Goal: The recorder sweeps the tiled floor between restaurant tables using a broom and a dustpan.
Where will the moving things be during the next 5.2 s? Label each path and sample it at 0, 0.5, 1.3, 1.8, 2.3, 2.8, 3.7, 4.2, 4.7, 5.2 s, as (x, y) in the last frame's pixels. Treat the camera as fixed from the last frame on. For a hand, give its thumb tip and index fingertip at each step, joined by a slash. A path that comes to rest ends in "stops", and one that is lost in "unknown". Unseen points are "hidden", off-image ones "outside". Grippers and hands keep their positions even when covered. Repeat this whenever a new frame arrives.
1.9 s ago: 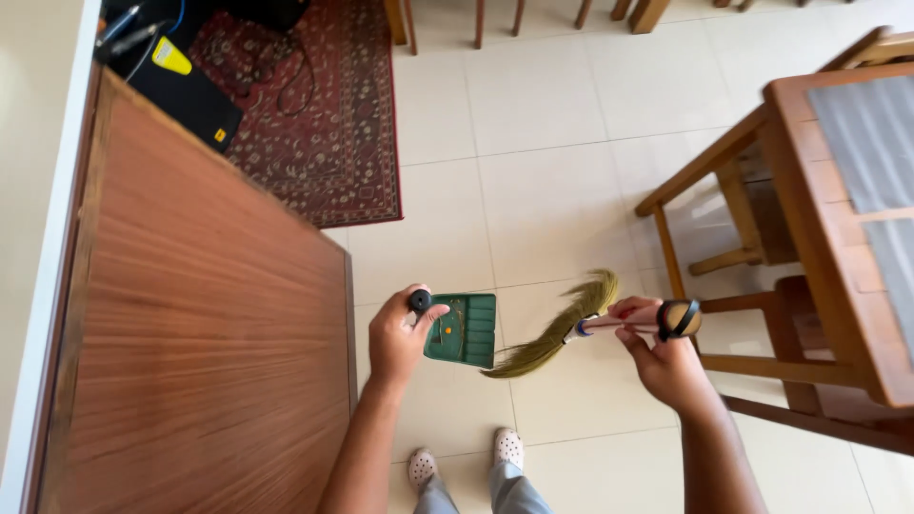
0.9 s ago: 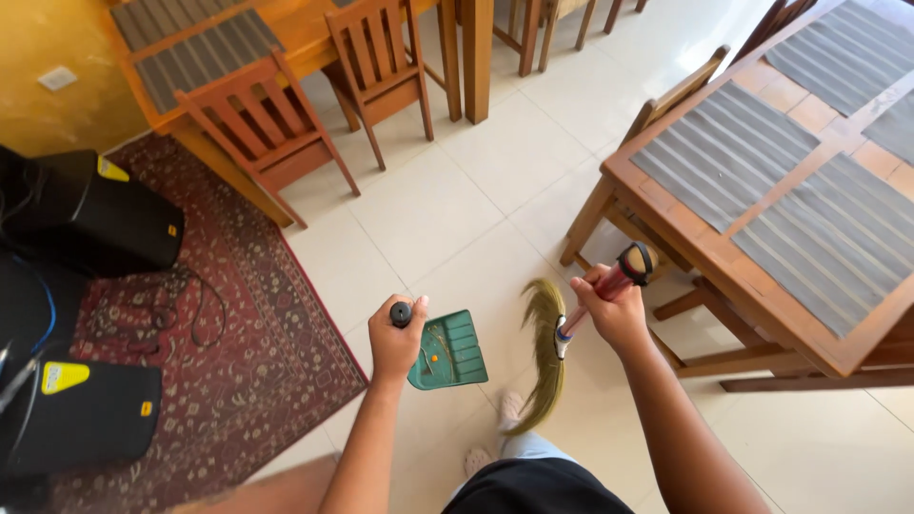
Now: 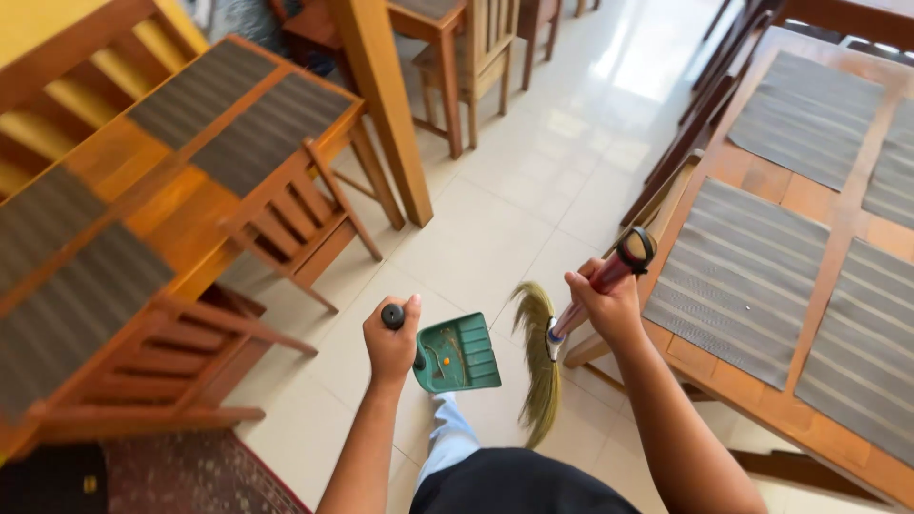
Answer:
green long-handled dustpan: (456, 354) (446, 147) outside outside outside outside outside outside outside outside
grass broom with red handle: (560, 330) (552, 156) outside outside outside outside outside outside outside outside
left hand: (417, 296)/(411, 317) (439, 99)/(428, 114) outside outside outside outside outside outside outside outside
right hand: (571, 271)/(579, 283) (565, 126)/(566, 137) outside outside outside outside outside outside outside outside

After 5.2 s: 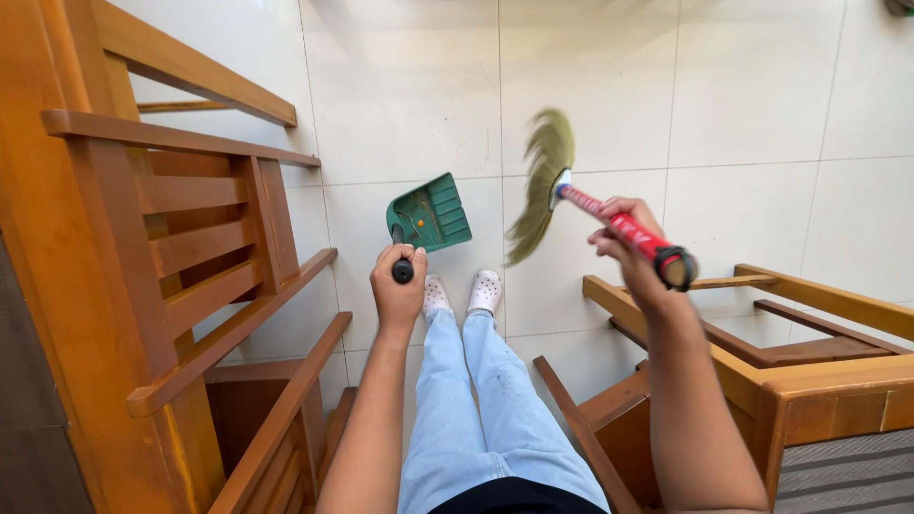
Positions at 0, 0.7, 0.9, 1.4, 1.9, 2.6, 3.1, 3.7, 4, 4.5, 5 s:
green long-handled dustpan: (428, 216) (424, 181) (413, 172) (391, 154) (385, 127) (417, 107) (399, 116) (394, 39) (376, 34) (375, 67) (393, 44)
grass broom with red handle: (570, 194) (560, 148) (582, 127) (583, 98) (475, 123) (483, 82) (460, 45) outside outside outside outside
left hand: (419, 252)/(411, 262) (417, 222)/(413, 234) (412, 229)/(406, 242) (396, 198)/(393, 209) (403, 153)/(403, 167) (418, 146)/(417, 158) (393, 155)/(395, 167) (389, 87)/(395, 102) (380, 90)/(389, 105) (383, 106)/(394, 118) (424, 94)/(435, 101)
right hand: (607, 238)/(609, 215) (543, 236)/(559, 195) (570, 225)/(588, 184) (561, 185)/(575, 157) (480, 188)/(484, 164) (514, 177)/(516, 149) (490, 138)/(494, 100) (506, 14)/(487, 16) outside (454, 2)/(432, 8) outside

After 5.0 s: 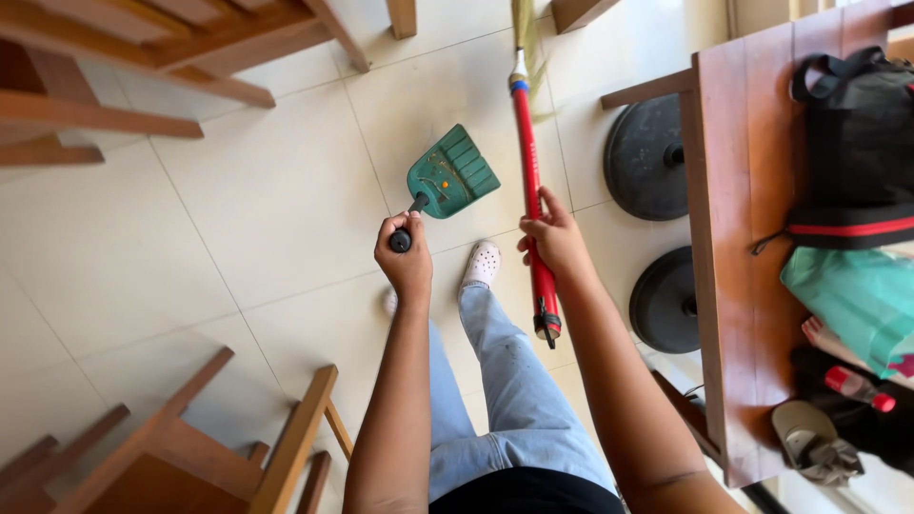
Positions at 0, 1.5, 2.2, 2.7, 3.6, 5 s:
green long-handled dustpan: (450, 174) (297, 263) (293, 255) (227, 245) (233, 238) (331, 329)
grass broom with red handle: (523, 117) (449, 234) (413, 245) (421, 250) (279, 253) (342, 213)
left hand: (412, 215)/(411, 225) (306, 291)/(307, 298) (283, 294)/(284, 300) (217, 274)/(218, 284) (246, 268)/(249, 274) (351, 359)/(356, 362)
right hand: (524, 224)/(542, 188) (456, 287)/(453, 284) (419, 330)/(434, 304) (421, 300)/(425, 294) (322, 343)/(335, 310) (405, 248)/(399, 221)

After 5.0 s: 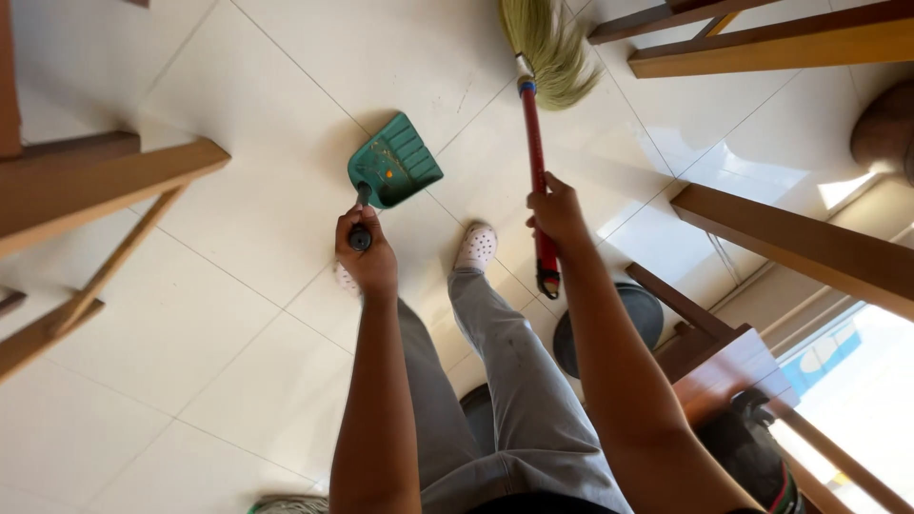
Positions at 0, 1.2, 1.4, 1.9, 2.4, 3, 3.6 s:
green long-handled dustpan: (393, 163) (352, 255) (333, 275) (310, 301) (281, 334) (260, 347) (232, 390)
grass broom with red handle: (530, 107) (509, 126) (471, 177) (382, 304) (431, 252) (332, 337) (368, 341)
left hand: (372, 207)/(370, 215) (355, 313)/(360, 317) (339, 331)/(346, 336) (328, 331)/(332, 336) (265, 392)/(270, 393) (264, 382)/(264, 384) (221, 439)/(226, 441)
right hand: (532, 199)/(543, 174) (524, 201)/(527, 176) (498, 242)/(500, 221) (441, 381)/(437, 350) (447, 330)/(455, 301) (363, 393)/(364, 381) (398, 423)/(408, 387)

